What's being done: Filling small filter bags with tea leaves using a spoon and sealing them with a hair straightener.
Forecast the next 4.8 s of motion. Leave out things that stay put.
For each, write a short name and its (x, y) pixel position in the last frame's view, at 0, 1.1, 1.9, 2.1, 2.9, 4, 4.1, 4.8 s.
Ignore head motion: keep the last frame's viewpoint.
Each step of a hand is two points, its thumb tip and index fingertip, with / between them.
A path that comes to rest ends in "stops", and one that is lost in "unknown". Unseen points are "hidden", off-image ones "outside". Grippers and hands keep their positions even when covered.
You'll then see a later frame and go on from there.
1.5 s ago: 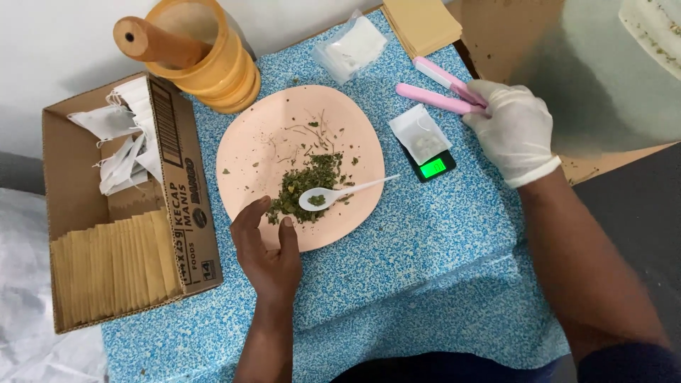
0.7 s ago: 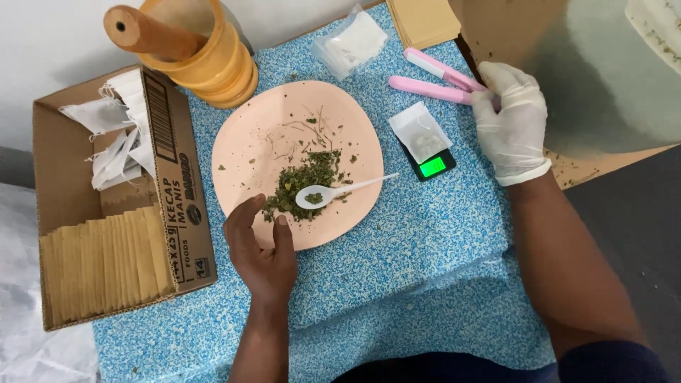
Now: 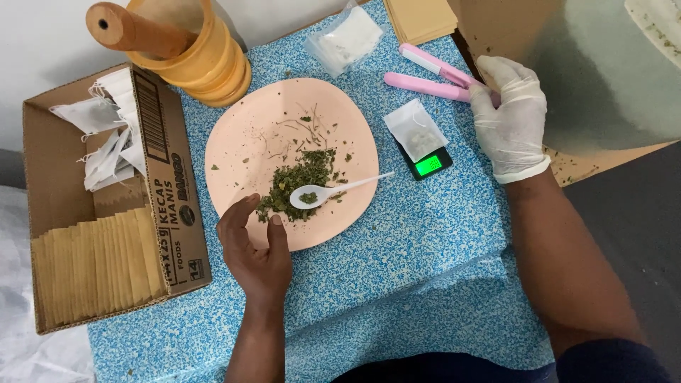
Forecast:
white filter bag with tea leaves: (415, 130) (408, 133) (320, 153) (279, 168) (271, 171) (278, 178) (276, 179) (280, 174)
white plastic spoon: (329, 191) (329, 191) (329, 191) (329, 191) (326, 192) (283, 162) (284, 160) (281, 141)
left hand: (274, 218)/(255, 201) (268, 216)/(254, 204) (250, 222)/(234, 190) (260, 193)/(246, 155) (239, 169)/(242, 165) (245, 170)/(253, 170) (241, 170)/(251, 172) (256, 176)/(256, 172)
right hand: (475, 86)/(478, 60) (400, 113)/(383, 105) (313, 126)/(297, 129) (263, 152)/(248, 142) (343, 196)/(342, 184) (273, 182)/(285, 156) (264, 183)/(280, 153) (265, 177)/(273, 140)

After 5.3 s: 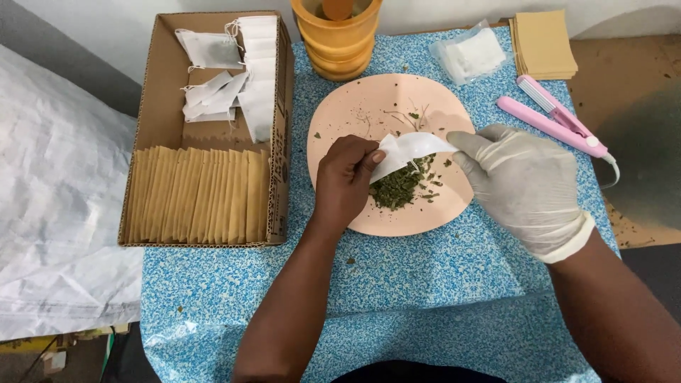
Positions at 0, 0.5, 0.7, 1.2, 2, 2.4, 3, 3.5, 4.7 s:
white filter bag with tea leaves: (392, 155) (387, 150) (394, 143) (407, 147) stops
left hand: (378, 154)/(382, 153) (381, 154)/(378, 125) (385, 162)/(373, 129) (388, 163)/(383, 143) (385, 161)/(380, 139) stops
right hand: (459, 149)/(452, 136) (462, 126)/(456, 145) (470, 127)/(476, 151) (453, 142)/(451, 144) (449, 152)/(447, 138) (450, 155)/(445, 140) (446, 159)/(441, 143) (446, 161)/(438, 146) (440, 163)/(437, 152)

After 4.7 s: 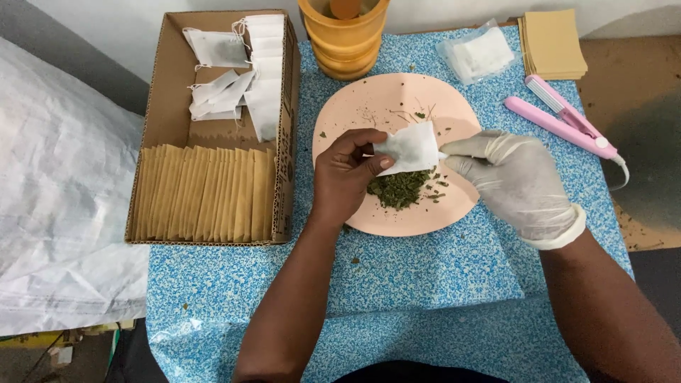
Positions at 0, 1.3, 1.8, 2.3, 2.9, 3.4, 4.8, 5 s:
white filter bag with tea leaves: (406, 148) (392, 144) (392, 149) (361, 128) (355, 130) (360, 138) (394, 163) (391, 161)
white plastic spoon: (442, 155) (454, 140) (450, 138) (442, 154) (430, 160) (434, 157) hidden (426, 167)
left hand: (390, 161)/(383, 138) (383, 161)/(373, 128) (389, 162)/(387, 137) (363, 142)/(356, 127) (347, 132)/(355, 125) (351, 133)/(357, 132) (389, 155)/(395, 148) (387, 152)/(391, 148)
right hand: (444, 164)/(441, 152) (474, 151)/(468, 137) (472, 146)/(463, 132) (461, 156)/(455, 146) (450, 170)/(449, 162) (450, 167)/(451, 161) (405, 155)/(409, 149) (427, 145)/(428, 134)

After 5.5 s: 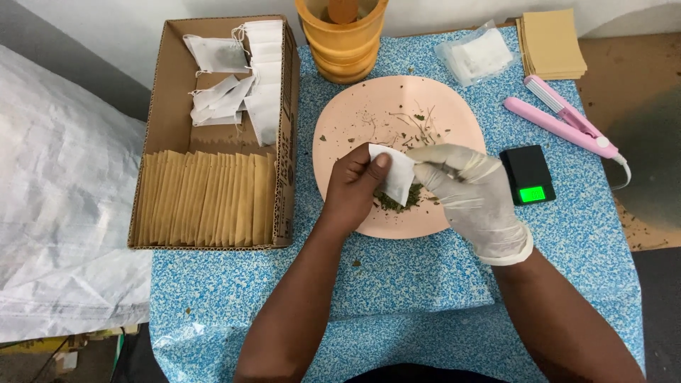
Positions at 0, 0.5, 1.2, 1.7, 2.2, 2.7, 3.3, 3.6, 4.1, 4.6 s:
white filter bag with tea leaves: (394, 173) (389, 178) (376, 181) (390, 187) (399, 175) (386, 165) (385, 163) stops
left hand: (384, 154)/(394, 161) (374, 153)/(391, 160) (377, 153)/(388, 150) (389, 157)/(382, 120) (387, 161)/(395, 156) (370, 147)/(373, 144) (386, 157)/(373, 143) (387, 154)/(374, 142) (381, 153)/(367, 138) (384, 153)/(368, 138)
right hand: (410, 167)/(410, 154) (410, 168)/(411, 154) (374, 182)/(387, 157) (373, 183)/(396, 119) (386, 172)/(407, 121) (391, 179)/(407, 127) (535, 156)/(545, 128) (592, 174)/(593, 147) (563, 177)/(558, 150) (533, 182)/(534, 157)

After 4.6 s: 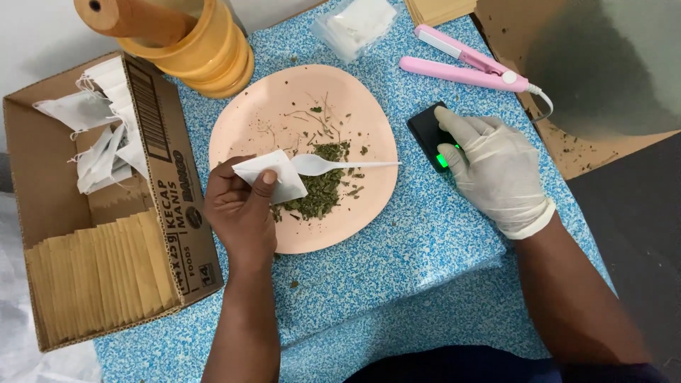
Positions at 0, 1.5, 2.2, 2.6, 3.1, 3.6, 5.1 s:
white filter bag with tea leaves: (272, 177) (273, 176) (275, 175) (276, 174) (276, 176) (327, 183) (448, 121)
left hand: (268, 171)/(248, 159) (272, 172)/(251, 161) (274, 171)/(254, 161) (274, 171)/(256, 159) (273, 171)/(255, 159) (332, 183)/(309, 167) (264, 248)/(240, 234)
right hand: (439, 148)/(434, 120) (433, 159)/(452, 102) (484, 145)/(482, 110) (490, 145)/(484, 111) (486, 146)/(471, 119) (434, 169)/(423, 141) (468, 131)/(481, 92)

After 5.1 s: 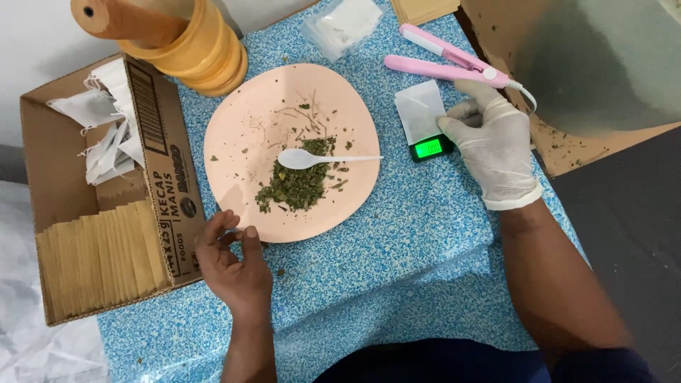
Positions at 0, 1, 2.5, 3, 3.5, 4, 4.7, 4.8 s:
white filter bag with tea leaves: (421, 112) (421, 112) (425, 109) (432, 108) (291, 166) (234, 161) (239, 175) (239, 175)
white plastic spoon: (319, 159) (319, 159) (319, 159) (319, 159) (320, 158) (321, 157) (331, 153) (333, 151)
left hand: (245, 230)/(222, 216) (244, 229)/(226, 218) (240, 231)/(226, 220) (233, 238)/(220, 225) (281, 190)/(271, 162) (219, 161)/(224, 155) (223, 171)/(226, 168) (221, 170)/(227, 170)
right hand: (440, 122)/(452, 84) (457, 110)/(459, 85) (433, 122)/(453, 89) (431, 133)/(466, 78) (309, 197)/(327, 136) (305, 169)/(304, 138) (335, 165)/(334, 154) (334, 159)/(332, 152)

